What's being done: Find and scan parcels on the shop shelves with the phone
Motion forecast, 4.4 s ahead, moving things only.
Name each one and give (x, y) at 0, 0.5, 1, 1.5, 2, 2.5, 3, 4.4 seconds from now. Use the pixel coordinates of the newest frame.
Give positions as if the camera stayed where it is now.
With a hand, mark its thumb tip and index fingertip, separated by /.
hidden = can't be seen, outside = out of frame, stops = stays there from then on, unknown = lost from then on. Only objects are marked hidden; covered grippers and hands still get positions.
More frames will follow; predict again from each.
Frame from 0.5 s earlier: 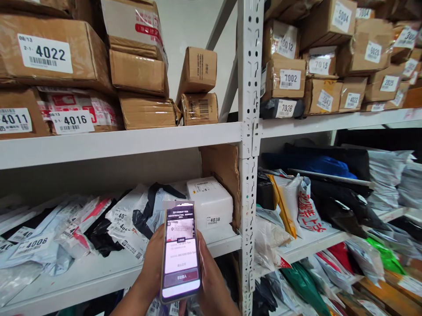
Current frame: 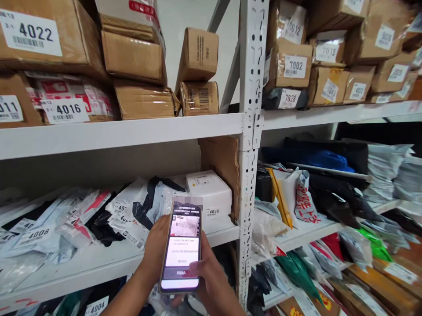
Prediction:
smartphone: (183, 247) (188, 253) (186, 260) (188, 263) (226, 282) (268, 310) outside outside
small white mailer with shipping label: (168, 203) (176, 204) (176, 203) (176, 202) (178, 206) (179, 199) stops
left hand: (182, 228)/(182, 228) (179, 231)/(183, 218) (181, 231)/(183, 221) (177, 229)/(182, 219) (173, 232)/(184, 218) (177, 214)/(183, 208) outside outside
right hand: (187, 266)/(187, 224) (190, 260)/(192, 234) (187, 296)/(196, 237) (190, 303)/(198, 239) (238, 312)/(234, 256) outside/(275, 282) outside outside

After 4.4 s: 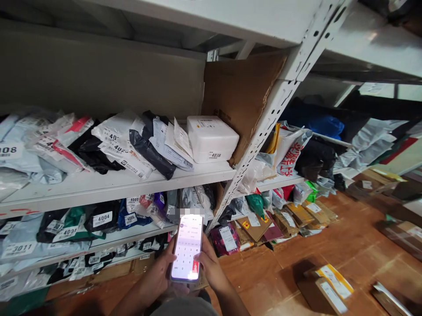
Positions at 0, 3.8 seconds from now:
smartphone: (188, 248) (206, 216)
left hand: (178, 253)/(180, 234) (200, 201)/(203, 205)
right hand: (196, 259)/(192, 232) (217, 209)/(205, 205)

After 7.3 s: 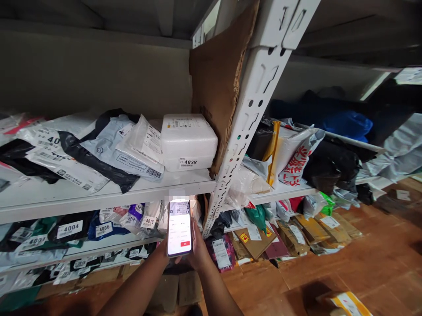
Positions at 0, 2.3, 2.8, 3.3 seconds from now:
smartphone: (179, 227) (189, 228) (222, 257) (230, 264)
right hand: (196, 219)/(179, 215) (189, 249)/(198, 216) (226, 278)/(232, 246) (243, 287)/(234, 250)

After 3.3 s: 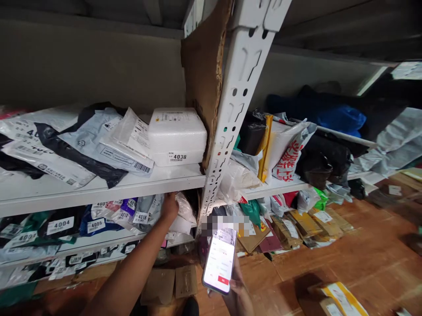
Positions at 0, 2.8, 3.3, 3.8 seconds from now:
smartphone: (220, 257) (177, 213) (174, 216) (156, 250)
pale pinkish-white plastic mailer: (184, 213) hidden hidden (171, 202)
left hand: (176, 201)/(179, 189) (179, 201)/(191, 214) unknown
right hand: (231, 279)/(225, 244) (182, 211)/(181, 200) (176, 236)/(179, 205) (159, 275)/(163, 230)

